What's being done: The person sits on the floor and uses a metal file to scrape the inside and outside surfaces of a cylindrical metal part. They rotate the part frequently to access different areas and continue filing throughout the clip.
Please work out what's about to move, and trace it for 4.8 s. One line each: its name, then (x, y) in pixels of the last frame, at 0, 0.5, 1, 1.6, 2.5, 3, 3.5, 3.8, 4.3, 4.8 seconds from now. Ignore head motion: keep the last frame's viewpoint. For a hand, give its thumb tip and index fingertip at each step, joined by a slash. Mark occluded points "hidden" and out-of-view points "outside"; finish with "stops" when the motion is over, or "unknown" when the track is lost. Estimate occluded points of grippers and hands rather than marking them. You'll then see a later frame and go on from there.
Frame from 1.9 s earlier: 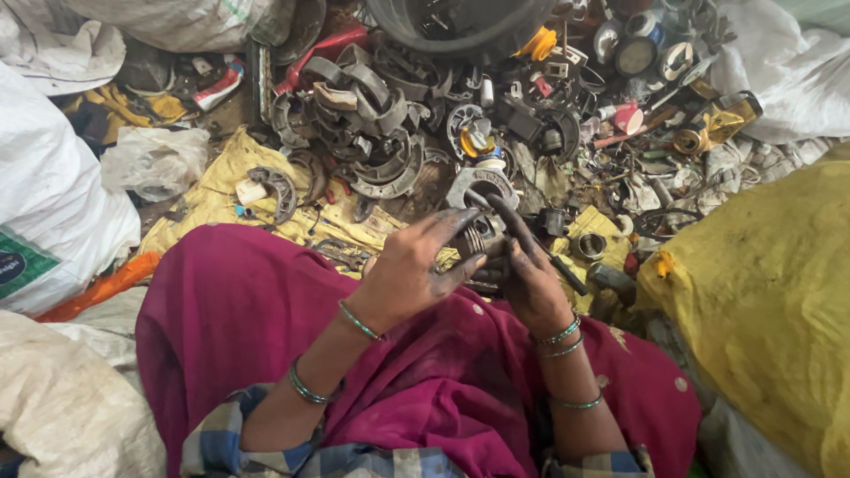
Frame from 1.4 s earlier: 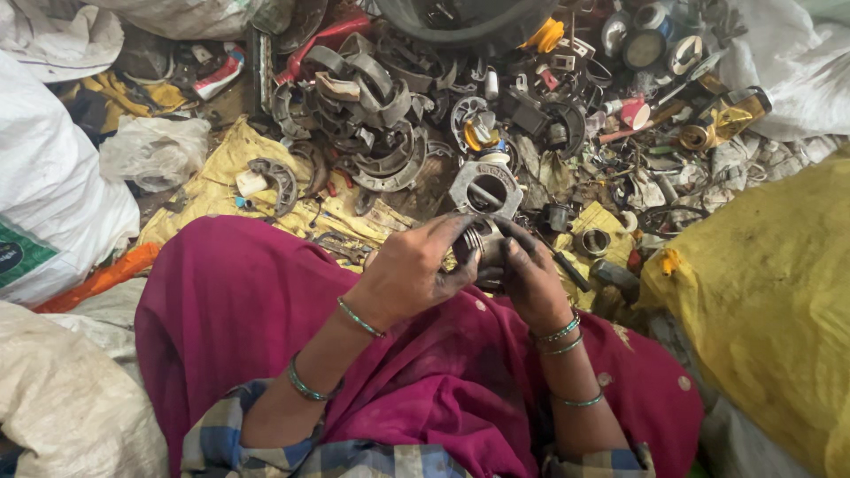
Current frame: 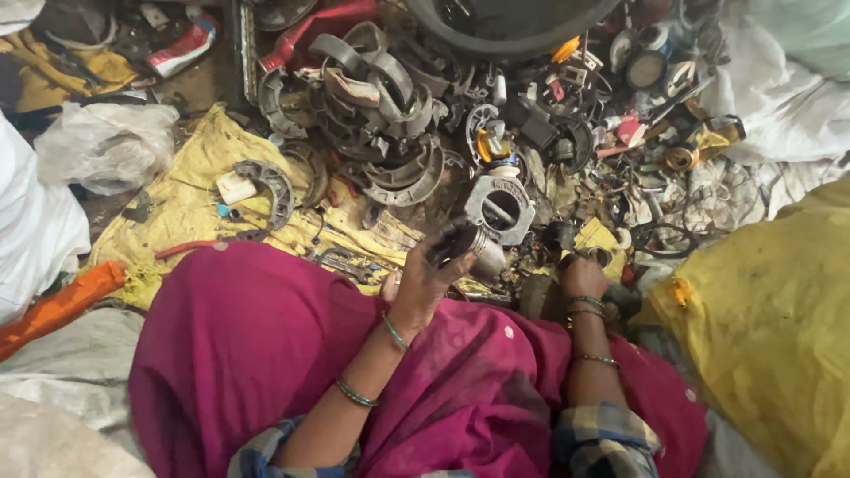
grooved cylindrical metal piston: (475, 251) (459, 244) (462, 248) stops
thin dark-handled screwdriver-like tool: hidden (542, 248) (493, 273) (491, 273) (493, 274) (492, 272) (513, 270) (492, 278) stops
right hand: (568, 263)/(569, 262) (539, 252)/(534, 240) (497, 275)/(503, 281) (493, 272)/(500, 277) (498, 277)/(505, 284) (505, 283)/(512, 282) (519, 272)/(519, 268) (499, 282)/(500, 282) (497, 284)/(498, 288) (501, 282)/(509, 285)

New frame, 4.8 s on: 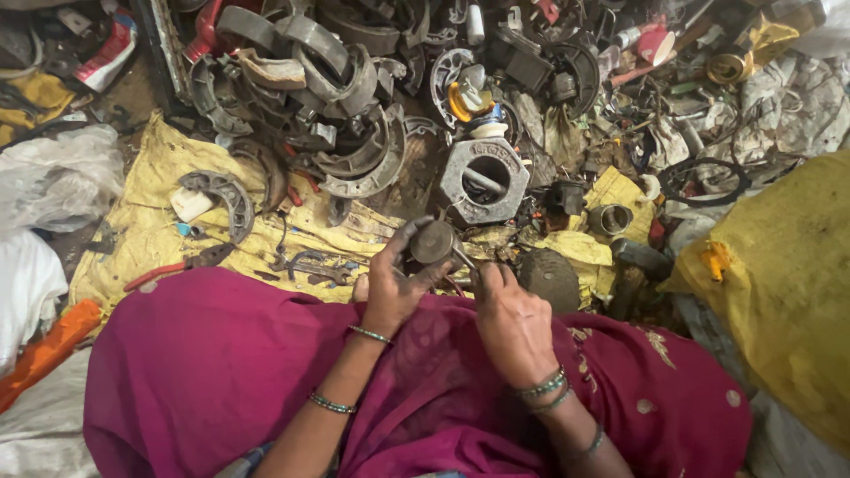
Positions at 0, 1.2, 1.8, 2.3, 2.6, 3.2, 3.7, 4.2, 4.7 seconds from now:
grooved cylindrical metal piston: (433, 244) (462, 279) (459, 272) (440, 251) (440, 250) (441, 252) (441, 258) (459, 277) (449, 262)
thin dark-handled screwdriver-like tool: (471, 270) (513, 254) (514, 254) (478, 277) (477, 276) (505, 266) (473, 283) (553, 233) (476, 294)
left hand: (450, 265)/(431, 220) (455, 284)/(465, 245) (455, 278)/(459, 241) (438, 257)/(442, 227) (439, 261)/(439, 224) (436, 263)/(435, 223) (441, 274)/(439, 233) (468, 309)/(458, 259) (435, 273)/(438, 236)
right hand: (478, 279)/(489, 281) (485, 277)/(483, 253) (491, 266)/(496, 245) (484, 286)/(486, 280) (482, 283)/(486, 273) (509, 272)/(507, 271) (472, 290)/(482, 290) (545, 240)/(553, 239) (476, 299)/(486, 301)

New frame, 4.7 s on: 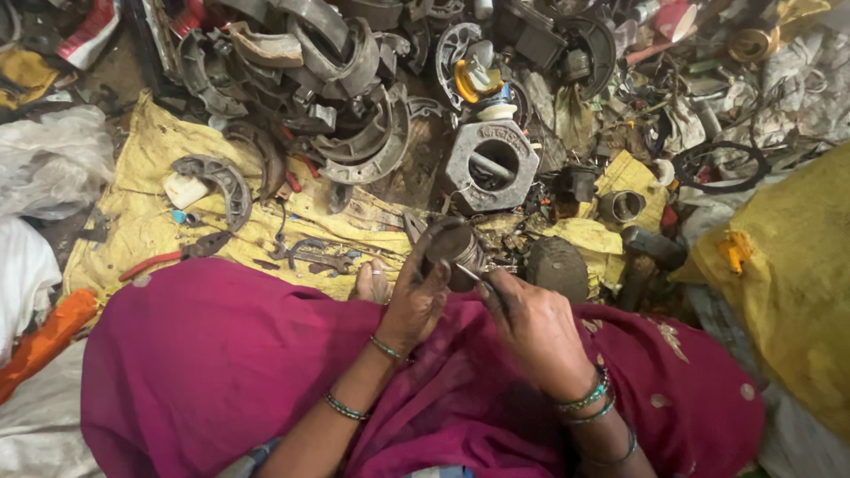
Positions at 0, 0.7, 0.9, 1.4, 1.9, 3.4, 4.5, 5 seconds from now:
grooved cylindrical metal piston: (454, 252) (448, 247) (483, 285) (463, 270) (472, 269) (402, 205) (372, 156) (368, 142)
thin dark-handled screwdriver-like tool: (483, 285) (486, 277) (558, 227) (509, 260) (515, 255) hidden hidden hidden
rusty pliers with dark red handles: (420, 236) (420, 236) (420, 236) (420, 236) (420, 236) (420, 236) (515, 202) (452, 227)
left hand: (440, 264)/(443, 224) (461, 264)/(446, 223) (492, 315)/(479, 255) (434, 252)/(477, 235) (458, 262)/(471, 224) (419, 200)/(426, 184) (372, 138)/(376, 125) (374, 129)/(361, 132)
right hand: (483, 292)/(493, 293) (498, 275)/(506, 279) (555, 231)/(560, 234) (500, 269)/(508, 243) (505, 269)/(514, 254) (532, 249)/(529, 233) (547, 221)/(545, 180) (505, 261)/(490, 222)

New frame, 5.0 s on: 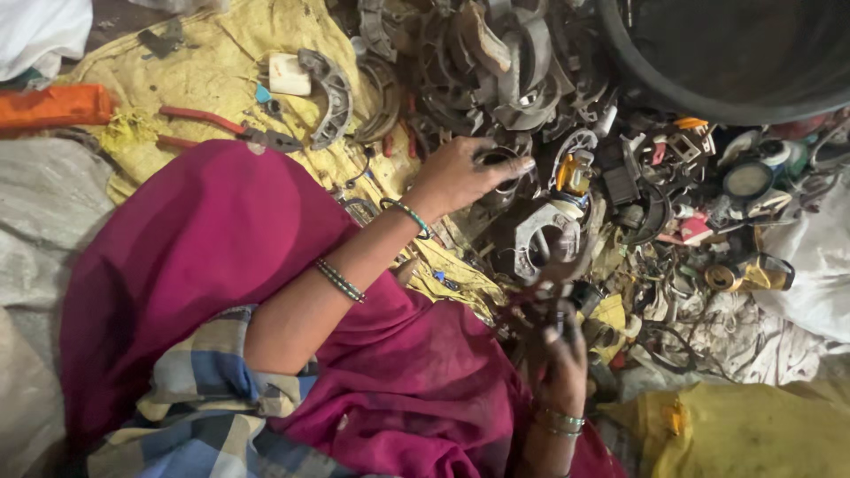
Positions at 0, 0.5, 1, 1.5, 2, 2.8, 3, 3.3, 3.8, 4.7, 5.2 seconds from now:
grooved cylindrical metal piston: (498, 169) (501, 182) (501, 190) (497, 204) (502, 213) (496, 201) (495, 201) (498, 207) (493, 195) (485, 173) (489, 191)
rusty pliers with dark red handles: (551, 285) (510, 274) (506, 276) (496, 284) (492, 294) (512, 299) (505, 301) (494, 300) (500, 295) (509, 279) (498, 277)
left hand: (526, 168)/(487, 154) (533, 190)/(502, 158) (528, 205)/(500, 166) (520, 227)/(502, 182) (534, 239)/(518, 182) (532, 202)/(517, 196) (534, 212)/(504, 176) (541, 225)/(507, 182) (533, 209)/(495, 174) (516, 169)/(485, 165) (528, 203)/(492, 166)
right hand: (547, 332)/(547, 295) (500, 324)/(498, 293) (498, 327)/(500, 299) (482, 329)/(493, 297) (470, 335)/(483, 304) (494, 331)/(487, 308) (488, 329)/(481, 309) (479, 338)/(469, 313) (489, 334)/(480, 315) (504, 303)/(503, 278) (493, 308)/(499, 280)

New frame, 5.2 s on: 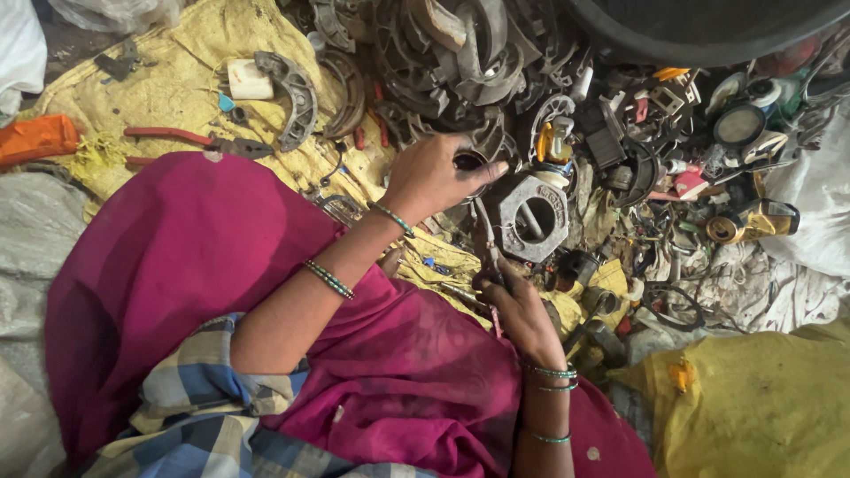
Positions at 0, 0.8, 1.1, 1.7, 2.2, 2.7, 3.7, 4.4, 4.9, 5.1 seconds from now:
grooved cylindrical metal piston: (469, 169) (474, 190) (500, 233) (485, 192) (486, 204) (485, 212) (498, 225) (508, 228) (502, 254) (503, 257)
rusty pliers with dark red handles: (489, 252) (473, 268) (471, 284) (511, 273) (517, 265) (516, 263) (521, 264) (456, 284) (489, 302) (489, 302)
left hand: (507, 174)/(469, 144) (494, 207)/(479, 174) (516, 252)/(507, 197) (493, 200)/(503, 174) (491, 233)/(507, 180) (487, 242)/(503, 182) (520, 255)/(529, 200) (507, 246)/(523, 198) (504, 275)/(516, 240) (508, 289)/(520, 247)
right hand: (489, 284)/(492, 256) (459, 290)/(459, 282) (462, 289)/(459, 293) (494, 292)/(488, 267) (494, 293)/(496, 281) (497, 295)/(522, 261) (507, 295)/(531, 259) (453, 289)/(468, 263) (528, 276)/(539, 269) (530, 280)/(535, 277)

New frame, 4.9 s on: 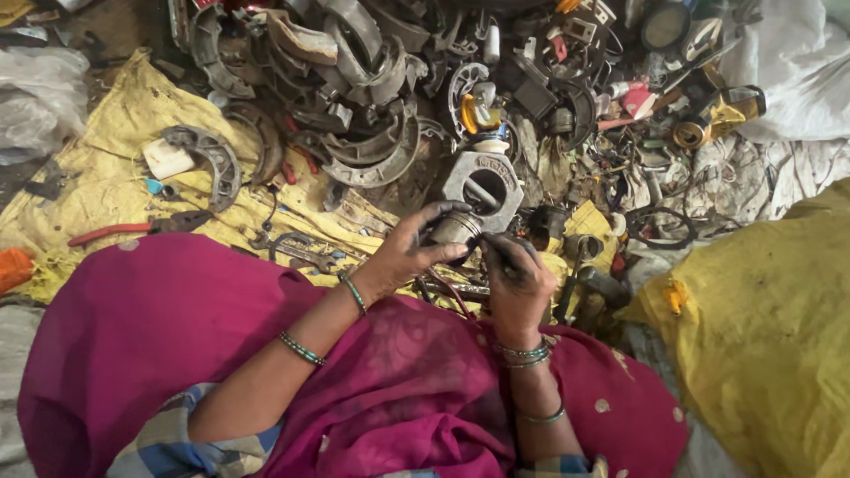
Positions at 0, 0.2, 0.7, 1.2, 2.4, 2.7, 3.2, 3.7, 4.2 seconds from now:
grooved cylindrical metal piston: (456, 231) (457, 234) (463, 244) (447, 214) (495, 247) (487, 253) (485, 259) (487, 259) (493, 256)
left hand: (463, 250)/(466, 212) (470, 263)/(470, 218) (468, 258)/(471, 228) (445, 203)/(455, 215) (468, 265)/(475, 246) (460, 267)/(458, 260) (456, 265)/(462, 254) (464, 270)/(468, 254) (469, 279)/(472, 246)
right hand: (486, 243)/(492, 233) (490, 246)/(493, 241) (489, 260)/(497, 247) (500, 253)/(504, 233) (489, 270)/(516, 226) (486, 282)/(505, 228) (480, 286)/(498, 239) (486, 284)/(500, 234) (489, 282)/(510, 231)

